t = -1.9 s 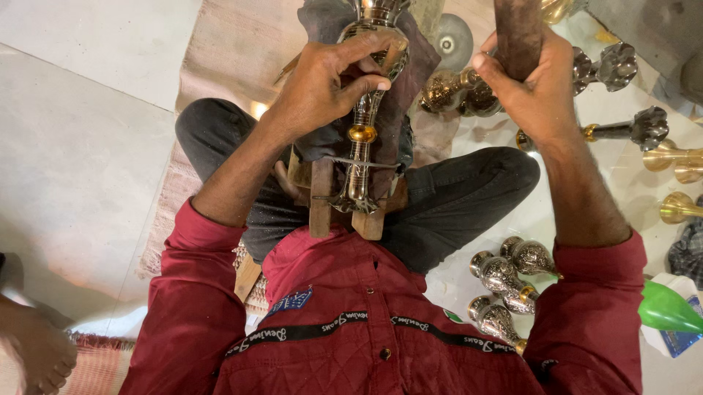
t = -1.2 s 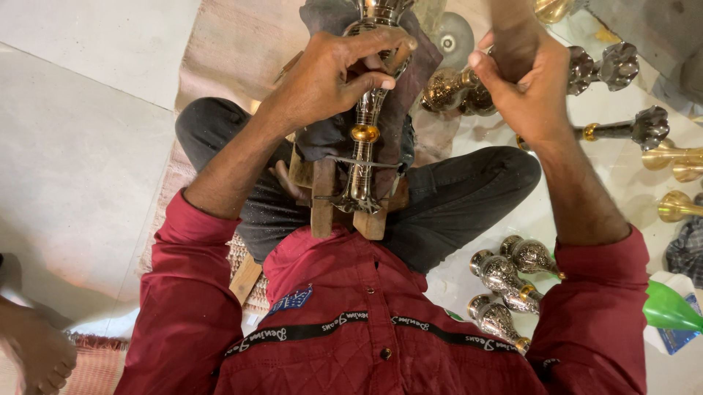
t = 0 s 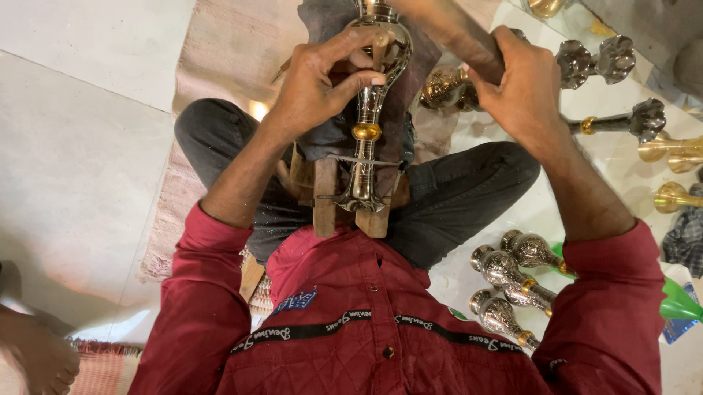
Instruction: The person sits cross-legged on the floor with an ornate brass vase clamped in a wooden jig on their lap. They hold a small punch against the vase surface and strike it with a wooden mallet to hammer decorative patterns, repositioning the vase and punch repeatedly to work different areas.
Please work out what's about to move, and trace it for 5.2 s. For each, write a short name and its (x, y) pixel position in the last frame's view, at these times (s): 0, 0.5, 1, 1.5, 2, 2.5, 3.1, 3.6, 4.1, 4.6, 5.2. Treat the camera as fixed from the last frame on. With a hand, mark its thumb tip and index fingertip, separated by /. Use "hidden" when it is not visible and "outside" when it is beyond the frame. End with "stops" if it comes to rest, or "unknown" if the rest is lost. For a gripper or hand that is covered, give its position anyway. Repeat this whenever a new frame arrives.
wooden mallet stick: (450, 29) (412, 12) (420, 12) (416, 18) (428, 30) (419, 19) (498, 17) (460, 32) (465, 33) (496, 25) (464, 51)
small engraving punch: (379, 53) (389, 52) (394, 52) (396, 53) (380, 55) (378, 55) (380, 54) (381, 59) (380, 63) (378, 62) (376, 73)
left hand: (377, 79)/(382, 29) (384, 76)/(387, 35) (389, 74)/(397, 31) (391, 76)/(402, 34) (378, 76)/(382, 27) (379, 77)/(379, 57) (379, 76)/(385, 31) (381, 73)/(389, 29) (386, 79)/(386, 31) (380, 82)/(391, 45) (378, 85)/(384, 70)
right hand: (468, 67)/(496, 60) (476, 26)/(477, 4) (488, 37)/(485, 11) (486, 42)/(479, 8) (483, 68)/(491, 39) (491, 41)/(482, 8) (507, 49)/(501, 7) (528, 57)/(529, 13) (538, 74)/(537, 25) (548, 81)/(548, 43) (547, 81)/(546, 50)

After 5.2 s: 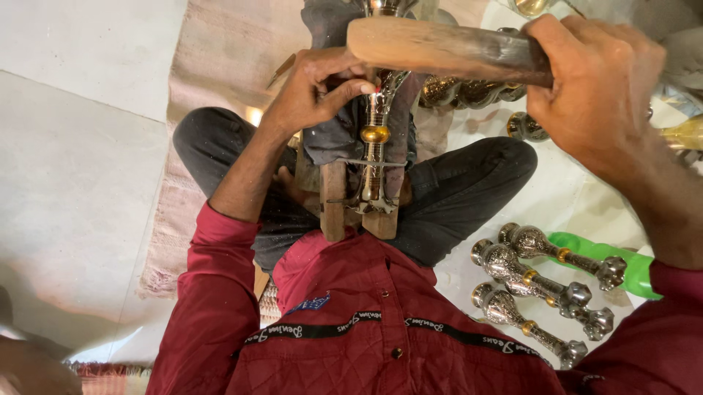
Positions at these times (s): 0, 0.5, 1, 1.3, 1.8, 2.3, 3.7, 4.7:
wooden mallet stick: (459, 50) (451, 65) (436, 70) (430, 87) (435, 77) (559, 31) (462, 29) (419, 14)
small engraving punch: (371, 75) (355, 53) (379, 22) (430, 44) (396, 25) (380, 23) (336, 35) (359, 53)
left hand: (374, 86)/(380, 71) (365, 70)/(358, 27) (378, 46)/outside (413, 62)/(449, 22) (391, 50)/(409, 2) (377, 48)/outside (357, 45)/(335, 14) (370, 57)/(352, 42)
right hand: (540, 77)/(539, 47) (464, 120)/(485, 67) (457, 125)/(473, 82) (429, 141)/(450, 98) (449, 133)/(466, 88) (535, 62)/(554, 5) (524, 76)/(510, 35) (541, 31)/outside

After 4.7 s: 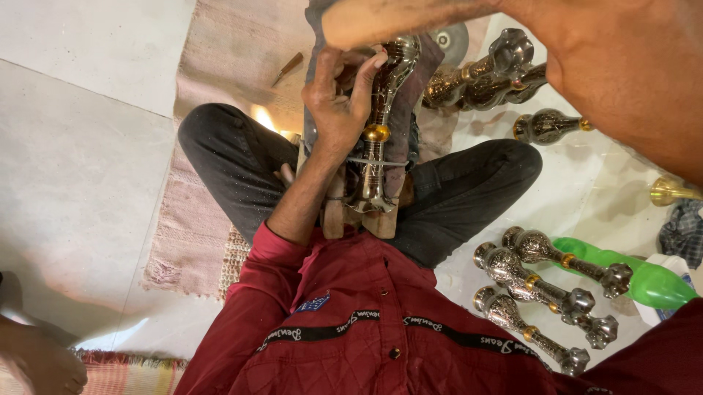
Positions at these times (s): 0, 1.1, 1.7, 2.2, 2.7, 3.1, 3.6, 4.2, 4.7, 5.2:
wooden mallet stick: (423, 13) (553, 6) (583, 7) (537, 2) (568, 4) (460, 7) (461, 7) (488, 11) (466, 15) (417, 10)
small engraving punch: (365, 52) (368, 41) (375, 38) (376, 41) (380, 38) (380, 41) (377, 41) (367, 32) (361, 53) (362, 52)
left hand: (376, 56)/(357, 40) (382, 56)/(368, 18) (385, 54)/(374, 16) (385, 58)/(376, 19) (386, 57)/(379, 16) (388, 55)/(385, 28) (389, 56)/(390, 14) (380, 38)/(376, 4) (379, 57)/(359, 22) (375, 62)/(355, 30)
right hand: (547, 31)/outside (561, 22)/outside (549, 20)/(546, 6) (547, 29)/outside (555, 30)/(545, 8) (564, 27)/(554, 15) (562, 22)/(551, 7) (568, 55)/(542, 13) (573, 37)/(525, 4) (534, 34)/(516, 12)

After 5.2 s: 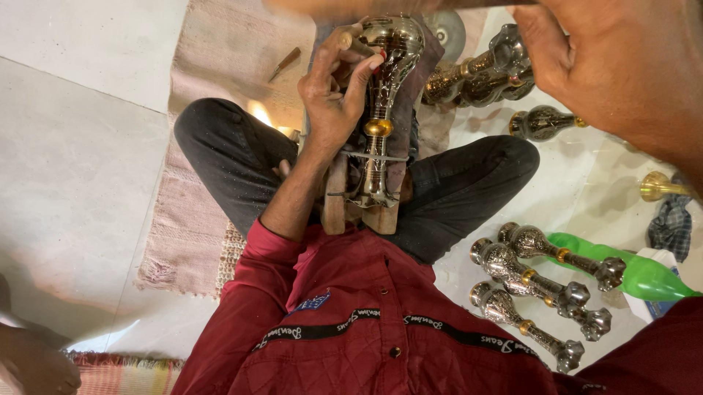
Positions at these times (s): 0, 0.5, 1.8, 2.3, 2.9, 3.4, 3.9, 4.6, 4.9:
wooden mallet stick: (417, 4) (552, 2) (427, 6) (441, 12) (462, 51) (441, 86) (544, 71) (488, 73) (462, 69)
small engraving punch: (359, 47) (361, 45) (365, 46) (368, 46) (335, 17) (439, 31) (443, 42) (432, 30) (424, 23)
left hand: (372, 57)/(353, 25) (378, 53)/(361, 17) (376, 58)/(373, 33) (376, 59)/(369, 22) (355, 28)/outside (417, 51)/(452, 15) (422, 53)/(464, 24) (413, 46)/(452, 13) (399, 48)/(431, 10)
right hand: (534, 29)/(516, 8) (539, 25)/(523, 4) (534, 32)/outside (540, 40)/outside (489, 95)/(501, 46) (447, 135)/(466, 90) (481, 122)/(527, 89) (478, 128)/(505, 79) (490, 118)/(501, 69)

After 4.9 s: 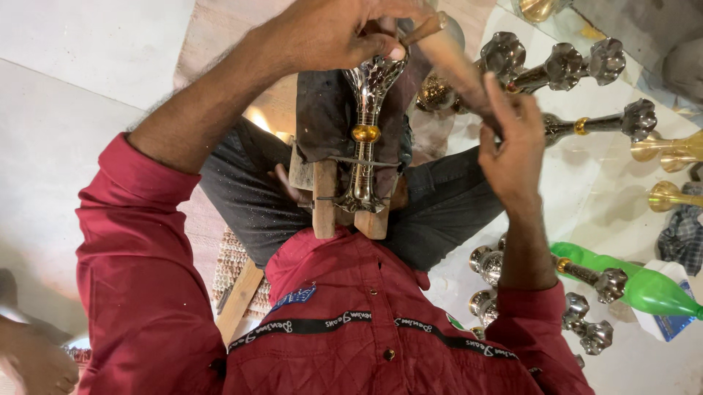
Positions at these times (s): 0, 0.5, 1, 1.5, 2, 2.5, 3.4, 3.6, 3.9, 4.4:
wooden mallet stick: (461, 77) (525, 46) (490, 56) (541, 61) (535, 66) (468, 73) (488, 86) (471, 90) (505, 112) (465, 101)
small engraving punch: (421, 32) (417, 26) (418, 29) (424, 41) (421, 44) (418, 14) (429, 61) (428, 63) (426, 70) (427, 60)
left hand: (396, 56)/(428, 19) (395, 51)/(423, 7) (391, 55)/(417, 14) (404, 56)/(435, 21) (397, 58)/(432, 28) (398, 37)/(390, 25) (402, 69)/(429, 52) (408, 73)/(441, 46) (406, 76)/(446, 53) (406, 71)/(442, 41)
right hand: (490, 125)/(499, 77) (513, 84)/(547, 28) (488, 103)/(504, 49) (495, 98)/(541, 60) (492, 106)/(538, 64) (458, 132)/(485, 85) (450, 130)/(496, 91) (460, 132)/(505, 98) (470, 136)/(527, 109) (452, 155)/(482, 113)

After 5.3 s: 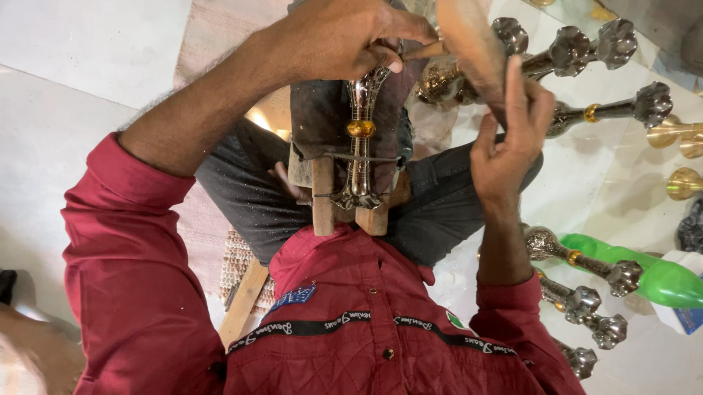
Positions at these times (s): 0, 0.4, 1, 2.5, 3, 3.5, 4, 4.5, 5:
wooden mallet stick: (481, 60) (515, 93) (454, 56) (448, 47) (467, 25) (517, 30) (452, 37) (443, 26) (457, 41)
small engraving punch: (422, 53) (419, 53) (406, 50) (391, 49) (395, 50) (397, 45) (387, 46) (384, 53) (356, 24)
left hand: (398, 62)/(428, 31) (388, 65)/(425, 36) (386, 68)/(413, 31) (381, 69)/(394, 25) (383, 69)/(398, 24) (379, 65)/(402, 20) (380, 73)/(382, 28) (378, 74)/(382, 35) (362, 48)/(356, 10)
right hand: (488, 110)/(522, 66) (486, 115)/(519, 79) (487, 111)/(490, 57) (500, 91)/(489, 45) (507, 75)/(504, 18) (510, 81)/(528, 25) (519, 79)/(495, 31) (524, 64)/(492, 4) (487, 90)/(488, 36)

